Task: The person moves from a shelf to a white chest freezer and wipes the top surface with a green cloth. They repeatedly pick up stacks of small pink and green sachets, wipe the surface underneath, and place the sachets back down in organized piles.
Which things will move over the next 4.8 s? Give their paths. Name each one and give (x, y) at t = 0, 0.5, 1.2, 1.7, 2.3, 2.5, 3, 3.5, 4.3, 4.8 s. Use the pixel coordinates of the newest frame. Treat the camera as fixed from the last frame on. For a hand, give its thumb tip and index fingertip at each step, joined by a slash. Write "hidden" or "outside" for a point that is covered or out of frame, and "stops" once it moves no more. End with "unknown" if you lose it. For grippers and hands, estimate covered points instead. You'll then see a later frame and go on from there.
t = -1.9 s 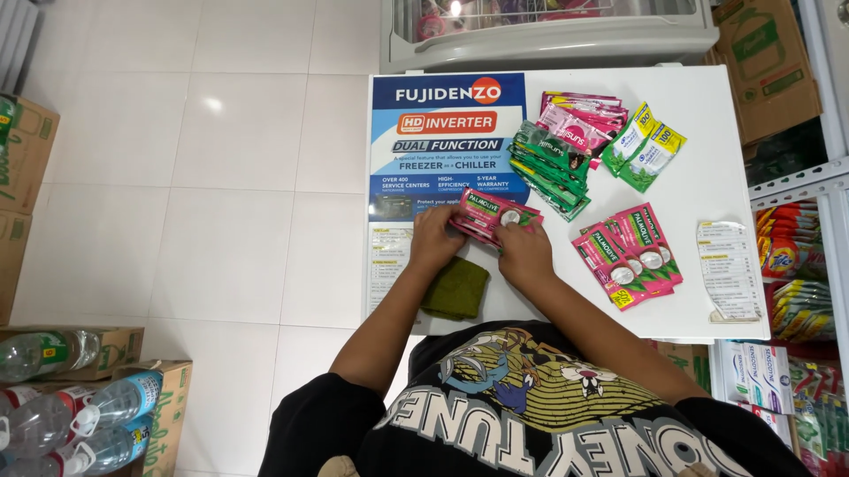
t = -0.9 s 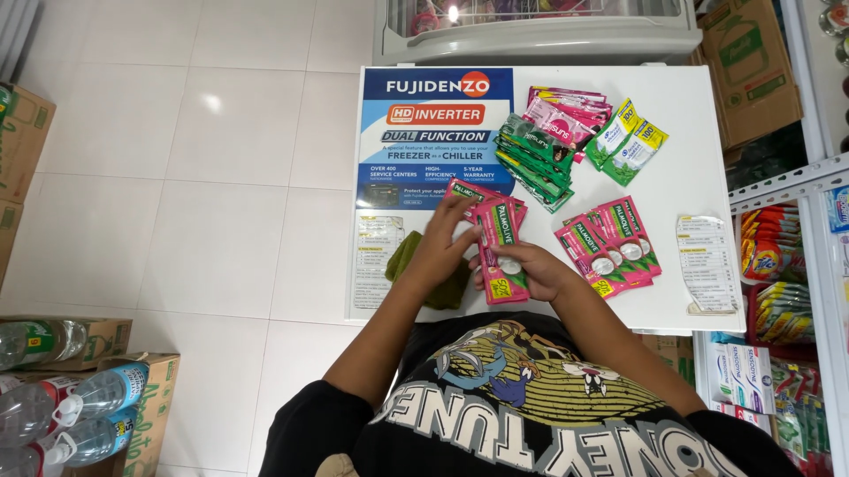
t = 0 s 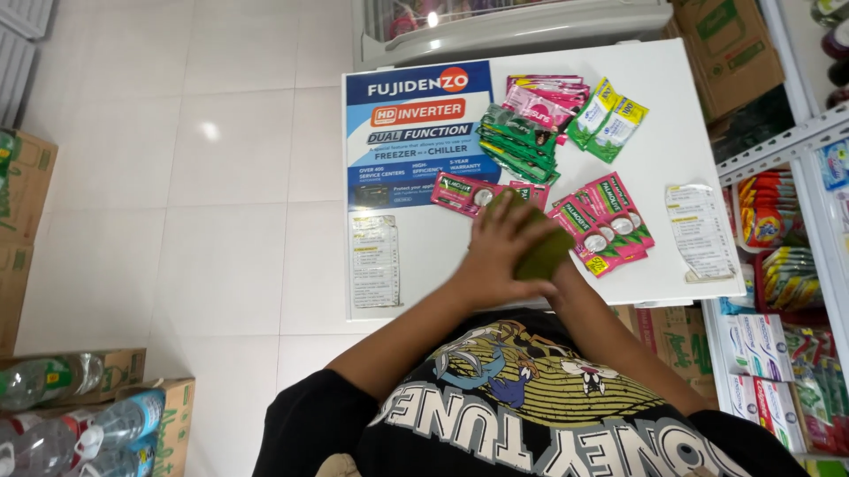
olive green cloth: (533, 241) (612, 171) (647, 219) (565, 206) (638, 250) (703, 235) (668, 213) (513, 238) (476, 247) (476, 247)
bunch of pink Palmolive sachets: (528, 205) (584, 268) (620, 276) (592, 247) (615, 229) (643, 200) (633, 237) (620, 228) (675, 224) (688, 251)
left hand: (556, 300)/(557, 224) (605, 178)/(596, 148) (650, 250)/(630, 196) (579, 234)/(552, 193) (634, 274)/(629, 230) (696, 292)/(682, 198) (662, 242)/(655, 181) (505, 255)/(496, 218) (573, 231)/(572, 216) (573, 279)/(565, 256)
right hand: (525, 223)/(504, 225) (593, 245)/(569, 236) (621, 262)/(622, 253) (622, 221)/(607, 220) (615, 210)/(596, 217) (639, 280)/(630, 258) (629, 233)/(617, 218) (622, 215)/(610, 210) (655, 207)/(649, 206) (674, 229)/(669, 229)

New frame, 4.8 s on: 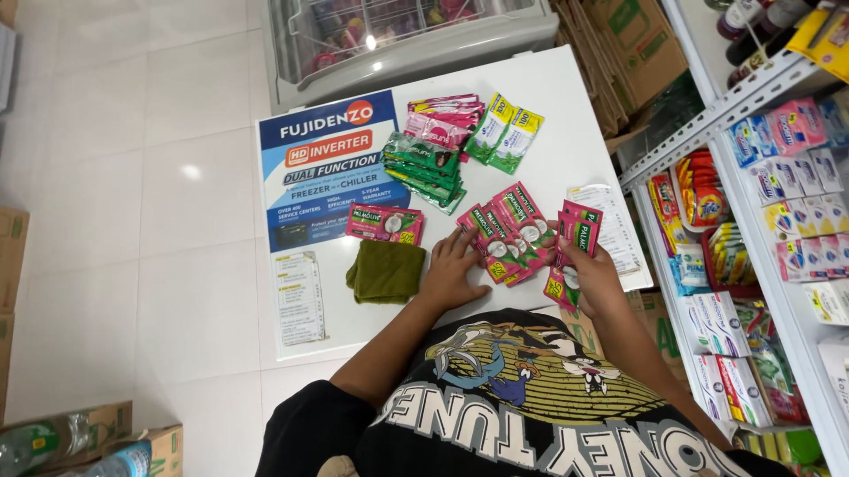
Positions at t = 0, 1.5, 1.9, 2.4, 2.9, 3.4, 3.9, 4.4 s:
olive green cloth: (386, 272) (340, 283) (345, 280) (465, 266) (450, 238) (505, 202) (475, 205) (504, 253)
bunch of pink Palmolive sachets: (573, 254) (473, 265) (464, 267) (470, 237) (477, 268) (497, 267) (514, 235) (534, 242)
left hand: (488, 290)/(479, 268) (380, 282)/(354, 267) (367, 286)/(353, 278) (500, 306)/(489, 278) (455, 246)/(443, 225) (527, 228)/(517, 177) (510, 225)/(493, 195) (513, 253)/(526, 245)
right hand: (556, 235)/(557, 235) (467, 250)/(454, 260) (466, 248)/(447, 267) (479, 240)/(462, 250) (479, 243)/(468, 249) (507, 213)/(485, 216) (517, 209)/(520, 198) (512, 206)/(490, 210)

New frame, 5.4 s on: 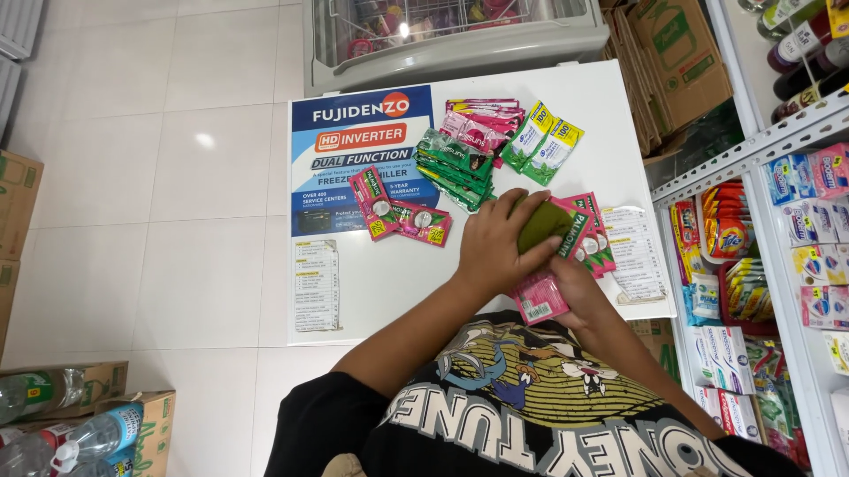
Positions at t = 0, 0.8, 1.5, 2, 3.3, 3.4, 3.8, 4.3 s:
olive green cloth: (540, 227) (463, 254) (438, 276) (438, 276) (438, 276) (438, 276) (438, 276) (361, 298)
bunch of pink Palmolive sachets: (547, 276) (558, 268) (543, 280) (609, 270) (576, 265) (565, 267) (521, 268) (501, 271)
left hand: (560, 243)/(547, 192) (473, 262)/(466, 236) (511, 264)/(510, 258) (488, 240)/(480, 238) (504, 285)/(492, 257) (496, 292)/(484, 262) (432, 291)/(421, 264) (430, 320)/(426, 277)
right hand: (537, 274)/(532, 259) (562, 270)/(553, 266) (540, 269)/(535, 260) (592, 267)/(579, 253) (572, 248)/(542, 248) (566, 246)/(532, 249) (532, 238)/(493, 244) (507, 244)/(471, 249)

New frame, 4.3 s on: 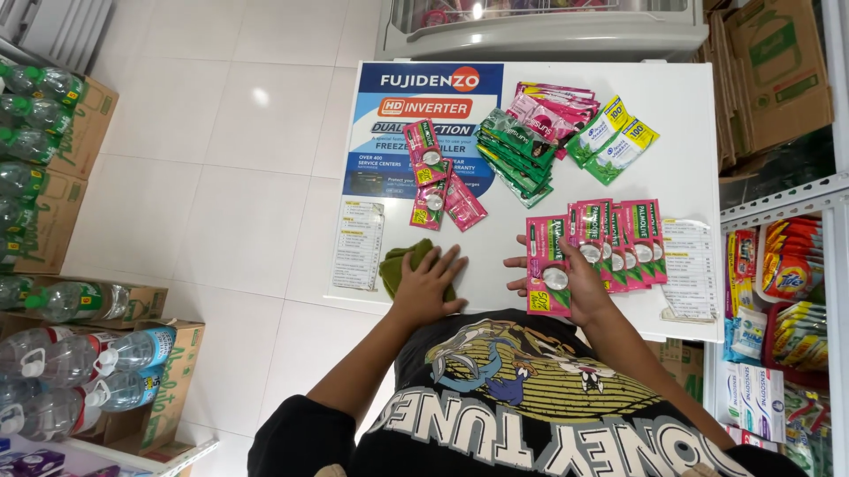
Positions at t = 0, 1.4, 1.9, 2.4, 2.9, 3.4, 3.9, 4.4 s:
olive green cloth: (409, 269) (584, 244) (580, 191) (555, 183) (594, 215) (597, 225) (530, 231) (442, 209)
bunch of pink Palmolive sachets: (549, 265) hidden (540, 266) (541, 267) (600, 238) (570, 248) (549, 255) (566, 262)
left hand: (465, 302)/(467, 259) (590, 251)/(586, 195) (578, 225)/(583, 169) (562, 218)/(538, 201) (563, 245)/(578, 196) (599, 254)/(613, 201) (507, 233)/(508, 216) (421, 206)/(421, 196)
right hand: (561, 239)/(520, 238) (583, 215)/(543, 215) (587, 214)/(539, 207) (566, 211)/(508, 244) (594, 204)/(576, 191) (550, 235)/(550, 245) (569, 238)/(557, 230) (562, 248)/(569, 241)

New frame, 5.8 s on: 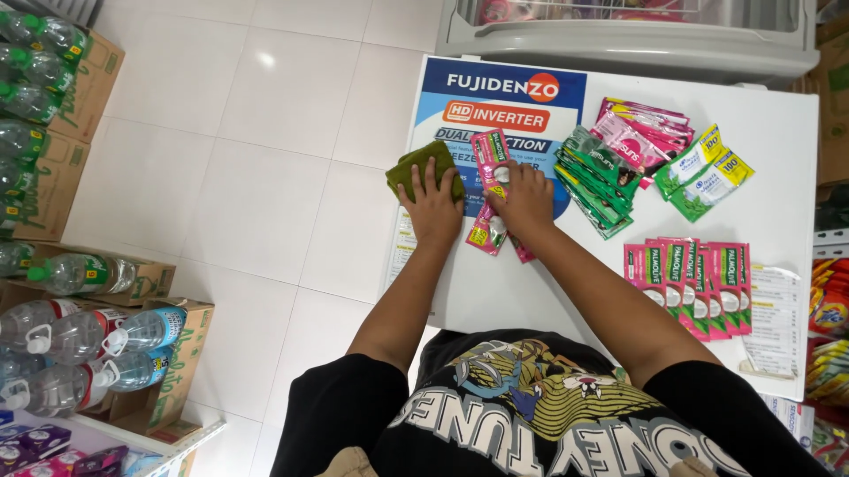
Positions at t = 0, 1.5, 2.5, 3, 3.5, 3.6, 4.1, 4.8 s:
olive green cloth: (424, 176) (435, 170) (466, 193) (525, 229) (580, 242) (580, 242) (584, 244) (790, 291)
small bunch of pink Palmolive sachets: (494, 201) (486, 228) (515, 265) (814, 359) outside outside outside outside
left hand: (458, 198)/(454, 172) (478, 194)/(466, 175) (504, 221)/(494, 197) (546, 268)/(555, 241) (588, 284)/(610, 257) (590, 284)/(611, 257) (591, 284)/(612, 259) (782, 356)/(817, 289)
right hand: (488, 195)/(508, 164) (504, 231)/(515, 226) (505, 240)/(511, 223) (625, 282)/(614, 242) (690, 313)/(665, 276) (708, 300)/(664, 280) (778, 263)/(672, 256) (726, 249)/(673, 249)

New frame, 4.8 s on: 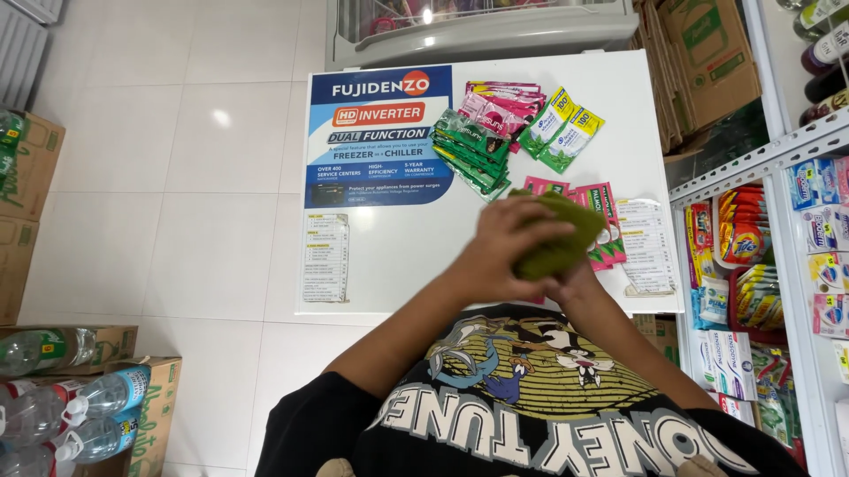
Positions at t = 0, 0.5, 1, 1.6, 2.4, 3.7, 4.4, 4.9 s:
olive green cloth: (554, 236) (532, 168) (578, 234) (523, 193) (558, 260) (458, 194) (415, 236) (415, 236)
small bunch of pink Palmolive sachets: (549, 201) (535, 246) (559, 201) (547, 235) (538, 236) (519, 241) (528, 259) (550, 237)
left hand: (565, 294)/(574, 230) (542, 187)/(535, 146) (572, 275)/(597, 246) (536, 230)/(520, 172) (568, 273)/(581, 252) (472, 201)/(454, 182) (498, 242)/(494, 224) (482, 247)/(484, 242)
right hand: (547, 214)/(511, 223) (561, 207)/(524, 215) (578, 203)/(547, 216) (564, 215)/(547, 214) (559, 210)/(545, 218) (521, 234)/(516, 233) (526, 249)/(521, 243) (566, 213)/(553, 213)

